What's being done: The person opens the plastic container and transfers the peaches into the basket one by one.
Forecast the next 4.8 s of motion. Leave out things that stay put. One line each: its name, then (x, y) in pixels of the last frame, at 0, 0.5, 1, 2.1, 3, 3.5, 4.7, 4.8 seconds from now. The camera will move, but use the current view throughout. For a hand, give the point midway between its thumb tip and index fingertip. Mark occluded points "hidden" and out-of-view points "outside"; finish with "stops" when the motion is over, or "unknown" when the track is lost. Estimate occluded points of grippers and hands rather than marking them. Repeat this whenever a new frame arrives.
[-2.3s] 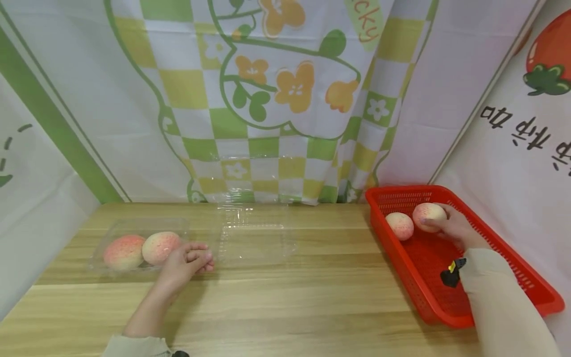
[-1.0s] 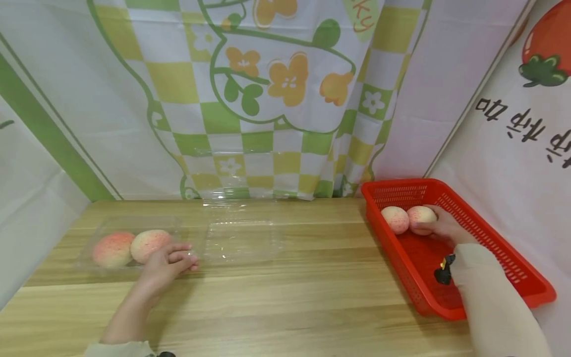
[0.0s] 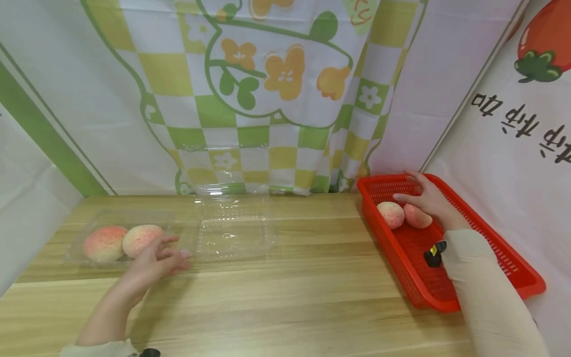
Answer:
clear plastic clamshell container: (120, 239) (120, 239) (120, 239) (120, 239) (126, 241) (119, 238) (175, 207) (182, 206)
cream and pink peach: (142, 241) (142, 241) (142, 241) (142, 241) (145, 243) (140, 239) (197, 206) (205, 205)
rosy pink peach: (105, 244) (105, 244) (105, 244) (105, 244) (109, 245) (103, 246) (157, 212) (165, 212)
left hand: (179, 243) (146, 231) (116, 219) (88, 228) (89, 237) (80, 239) (136, 210) (144, 209)
right hand: (389, 182) (360, 162) (281, 165) (160, 233) (142, 243) (140, 244) (207, 210) (214, 208)

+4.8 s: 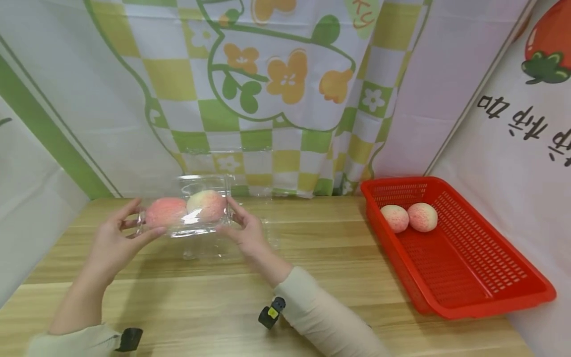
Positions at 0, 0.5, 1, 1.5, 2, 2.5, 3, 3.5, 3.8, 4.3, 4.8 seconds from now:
clear plastic clamshell container: (184, 208) (215, 204) (240, 202) (265, 203) (294, 201) (313, 204) (317, 210) (307, 213) (315, 217) (318, 224) (316, 224)
cream and pink peach: (206, 207) (234, 205) (258, 202) (281, 202) (309, 202) (326, 204) (330, 211) (321, 215) (330, 217) (331, 224) (329, 226)
rosy pink peach: (166, 214) (198, 211) (224, 209) (249, 210) (277, 208) (296, 212) (302, 218) (293, 220) (301, 223) (304, 231) (302, 231)
left hand: (147, 211) (181, 209) (207, 207) (231, 208) (258, 207) (278, 209) (282, 215) (273, 216) (282, 222) (285, 229) (283, 228)
right hand: (216, 211) (243, 207) (266, 204) (290, 205) (317, 203) (335, 205) (338, 210) (328, 212) (336, 215) (338, 221) (338, 220)

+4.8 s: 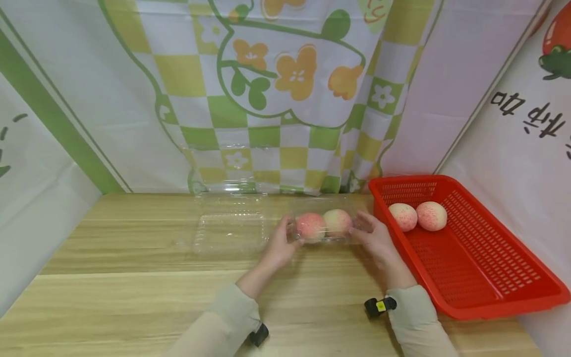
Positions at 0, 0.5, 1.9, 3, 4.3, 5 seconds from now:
clear plastic clamshell container: (323, 221) (321, 222) (321, 219) (313, 219) stops
cream and pink peach: (336, 223) (323, 222) stops
rosy pink peach: (310, 227) (296, 226) stops
left hand: (290, 225) (288, 229) (288, 227) (282, 228) stops
right hand: (345, 218) (314, 214) (297, 225) (289, 228) (321, 223) (320, 221)

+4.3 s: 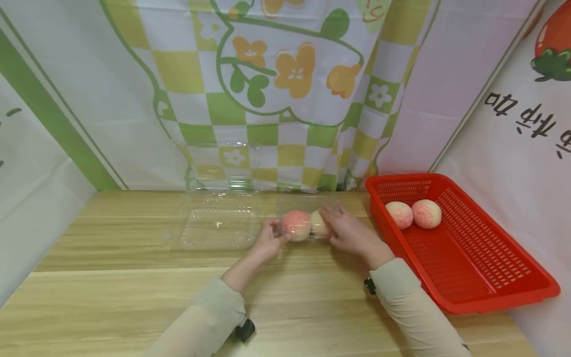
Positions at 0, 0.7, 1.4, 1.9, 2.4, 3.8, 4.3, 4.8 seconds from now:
right hand: (318, 220) (318, 219) (318, 219) (318, 215) (319, 199) (328, 164) (328, 167) (338, 175)

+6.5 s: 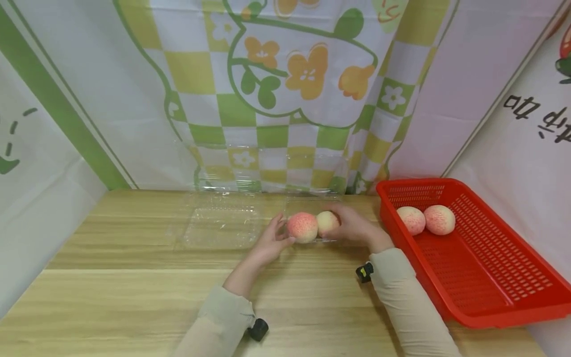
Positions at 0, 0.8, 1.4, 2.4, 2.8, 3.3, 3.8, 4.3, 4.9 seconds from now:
cream and pink peach: (328, 224) (331, 224) (331, 228) (333, 221) (335, 207) (350, 194) (388, 189) (428, 202) (435, 225)
right hand: (312, 224) (315, 223) (314, 227) (315, 216) (317, 205) (332, 193) (367, 188) (407, 199) (413, 221)

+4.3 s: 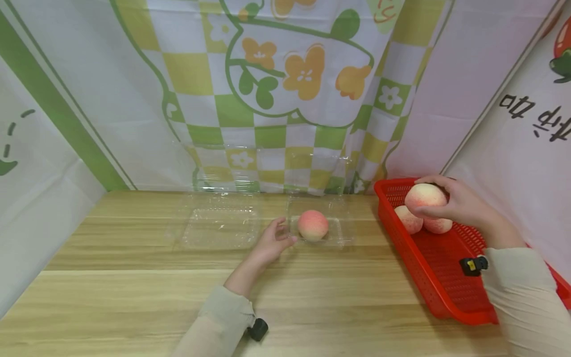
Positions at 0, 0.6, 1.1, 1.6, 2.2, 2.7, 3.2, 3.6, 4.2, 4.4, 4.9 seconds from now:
cream and pink peach: (426, 200) (433, 224) (430, 235) (429, 245) (429, 250) (428, 250) (436, 263) stops
right hand: (404, 198) (411, 219) (408, 230) (406, 238) (404, 244) (401, 238) (402, 220) (385, 191) (340, 175) (327, 183) (310, 203)

